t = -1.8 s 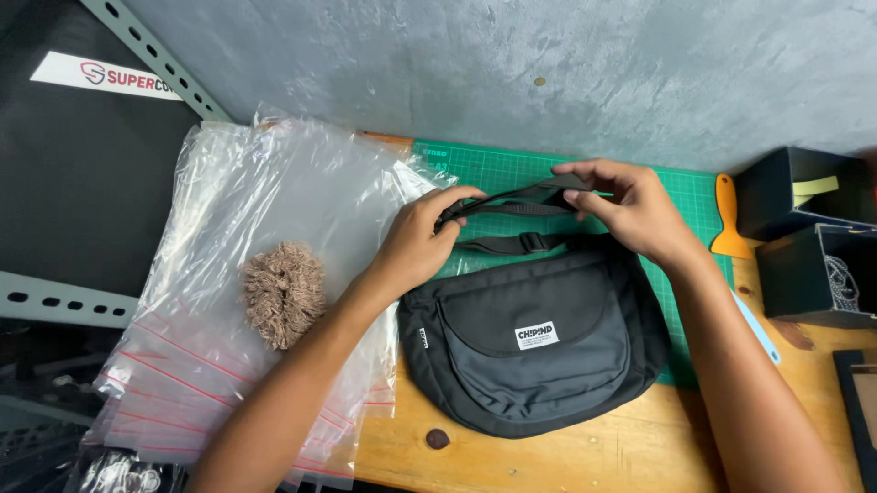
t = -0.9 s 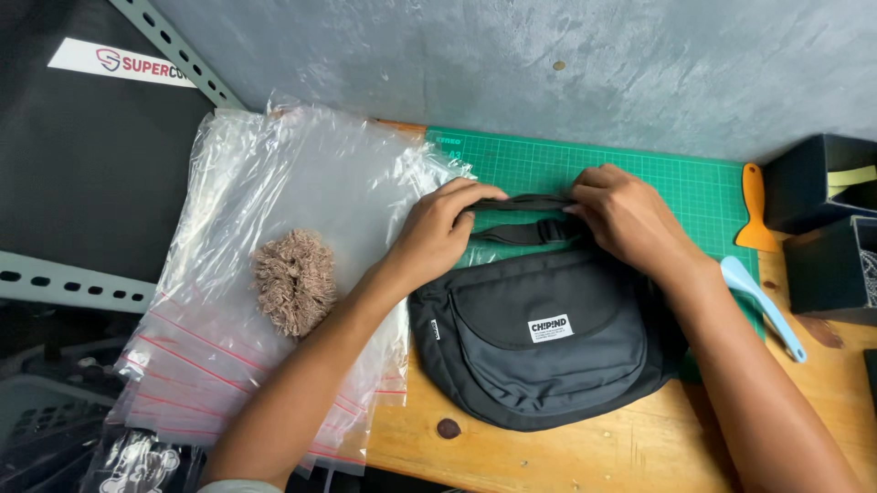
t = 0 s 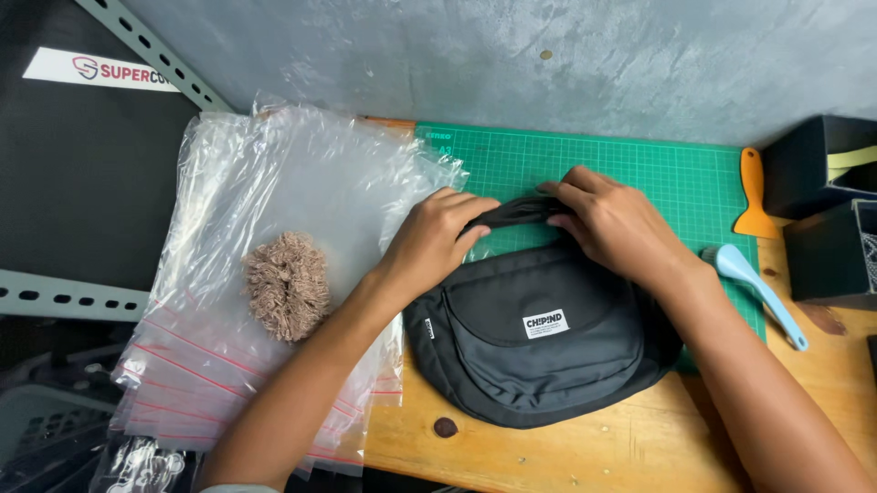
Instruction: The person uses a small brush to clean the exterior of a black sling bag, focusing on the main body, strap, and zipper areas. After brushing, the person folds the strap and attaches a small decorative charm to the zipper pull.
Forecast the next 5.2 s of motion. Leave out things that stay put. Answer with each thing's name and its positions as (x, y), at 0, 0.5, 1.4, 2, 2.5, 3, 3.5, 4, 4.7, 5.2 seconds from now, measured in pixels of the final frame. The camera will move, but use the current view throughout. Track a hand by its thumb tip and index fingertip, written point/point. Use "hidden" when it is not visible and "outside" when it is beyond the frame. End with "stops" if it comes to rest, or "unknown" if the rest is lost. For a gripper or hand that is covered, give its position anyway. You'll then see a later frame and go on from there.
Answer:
black sling bag: (543, 329) (543, 333) (559, 326) (556, 339) (548, 330) (550, 338) (550, 339) (538, 313) stops
left hand: (487, 231)/(499, 199) (487, 227)/(499, 195) (517, 260)/(501, 255) (530, 255)/(516, 251) (517, 247)/(504, 241) (523, 256)/(500, 250) (525, 255)/(502, 249) (511, 235)/(485, 231) (512, 251)/(494, 239) (517, 302)/(511, 276)
right hand: (553, 225)/(549, 205) (553, 230)/(557, 217) (561, 232)/(558, 224) (557, 259)/(551, 273) (569, 304)/(573, 303) (561, 310)/(586, 316) (532, 262)/(561, 291) (579, 258)/(600, 268) (566, 283)/(572, 243) (541, 340)/(546, 275)

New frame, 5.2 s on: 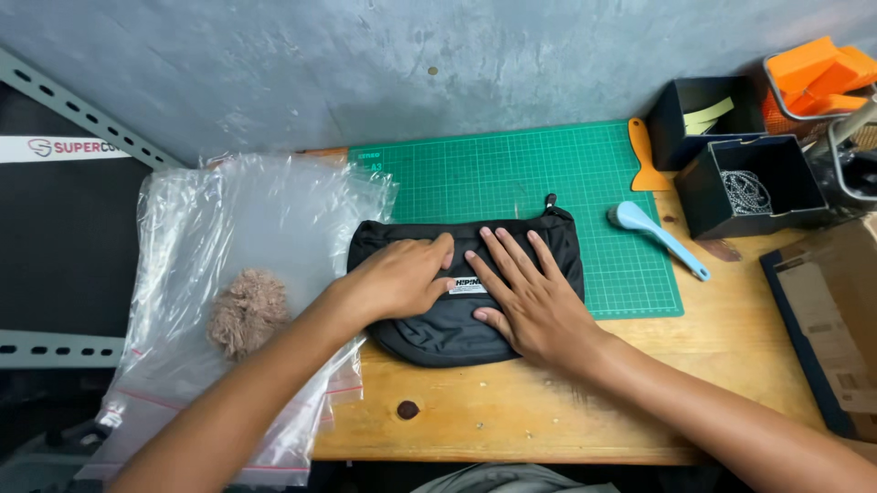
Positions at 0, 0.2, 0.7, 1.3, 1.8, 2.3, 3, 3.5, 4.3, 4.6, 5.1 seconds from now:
black sling bag: (466, 289) (469, 290) (478, 288) (478, 293) (475, 291) (471, 295) (468, 296) (470, 296) (471, 295) (471, 295) (486, 284)
left hand: (450, 285)/(444, 264) (455, 305)/(443, 274) (539, 296)/(557, 236) (537, 302)/(561, 248) (551, 275)/(553, 234) (559, 255)/(550, 246) (564, 233)/(551, 236) (558, 230)/(562, 236) (570, 225)/(559, 229) (576, 230)/(565, 235) (586, 238)/(578, 236)
right hand: (473, 313)/(467, 256) (474, 315)/(472, 263) (571, 229)/(568, 221) (572, 227)/(573, 218) (564, 222)/(562, 216) (571, 218)/(567, 212) (581, 228)/(575, 215) (583, 233)/(580, 217) (578, 242)/(577, 221) (579, 239)/(577, 219) (733, 180)/(723, 164)

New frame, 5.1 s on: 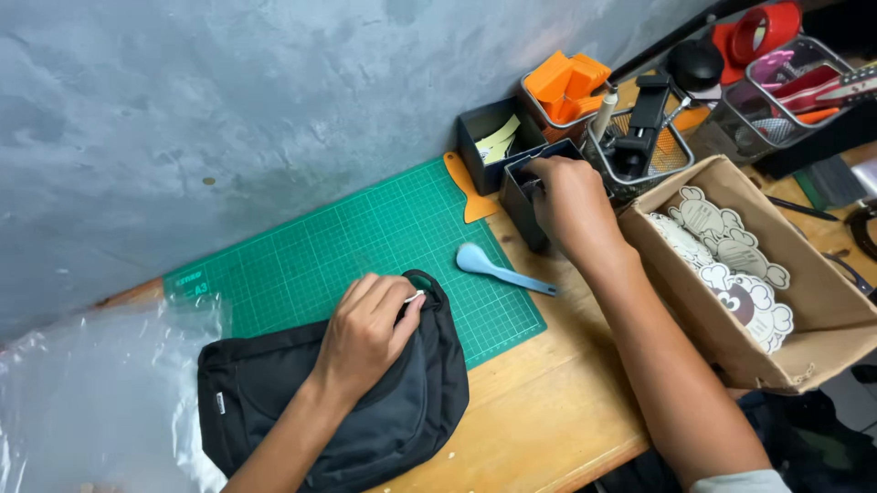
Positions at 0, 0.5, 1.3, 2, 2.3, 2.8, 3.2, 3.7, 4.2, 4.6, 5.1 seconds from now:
black sling bag: (336, 392) (331, 388) (319, 394) (316, 397) (319, 396) (314, 396) (312, 396) stops
small metal ball chain: hidden hidden (484, 236) (423, 279) (407, 277) (402, 278) (413, 275) (415, 280) stops
left hand: (423, 300)/(415, 300) (419, 298)/(420, 297) (402, 288)/(401, 282) (398, 286)/(397, 279) (393, 286)/(394, 279) (391, 287)/(390, 282) (387, 283)/(387, 277) (388, 287)/(390, 281) (390, 285)/(396, 277) stops
right hand: (537, 192)/(524, 179) (540, 178)/(529, 169) (453, 235)/(439, 228) (422, 267)/(402, 266) (412, 277)/(402, 274) (410, 272)/(405, 273) (424, 270)/(420, 270) (429, 272)/(427, 275) (430, 273)/(426, 276) (424, 282)/(422, 281) (423, 284)/(420, 288)

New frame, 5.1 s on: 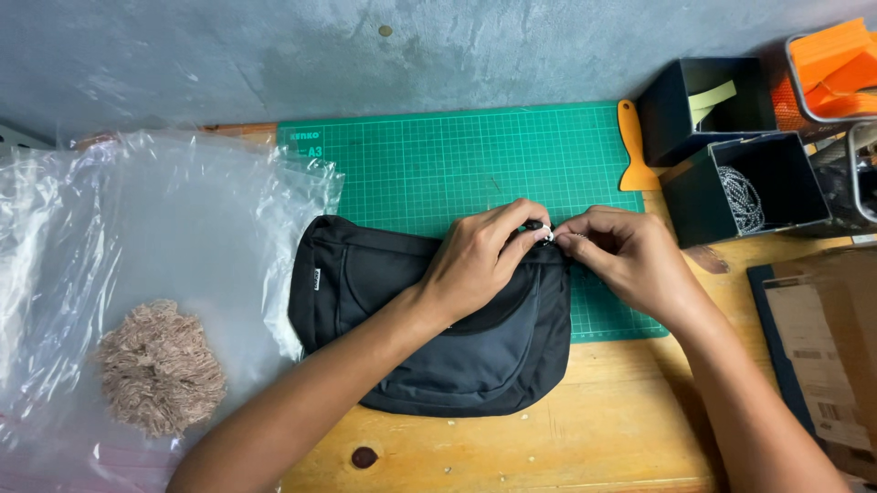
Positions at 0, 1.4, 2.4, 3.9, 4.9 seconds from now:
small metal ball chain: (552, 237) (551, 240) (553, 243) (612, 268) (585, 250)
bear-shaped charm tag: hidden hidden hidden outside (653, 320)
left hand: (543, 231)/(551, 224) (537, 239)/(523, 198) (560, 264)/(557, 255) (581, 272)/(593, 264) (566, 261)/(573, 251)
right hand: (562, 240)/(555, 243) (559, 248)/(560, 228) (568, 246)/(570, 246) outside (614, 253)/(601, 238)

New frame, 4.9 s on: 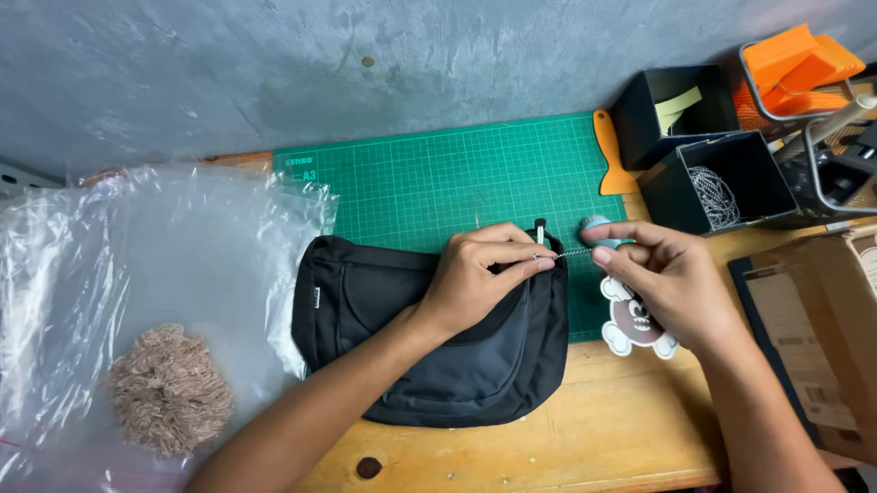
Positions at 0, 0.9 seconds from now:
bear-shaped charm tag: (639, 316) (582, 318)
right hand: (597, 255)/(584, 241) (576, 255)/(568, 231)

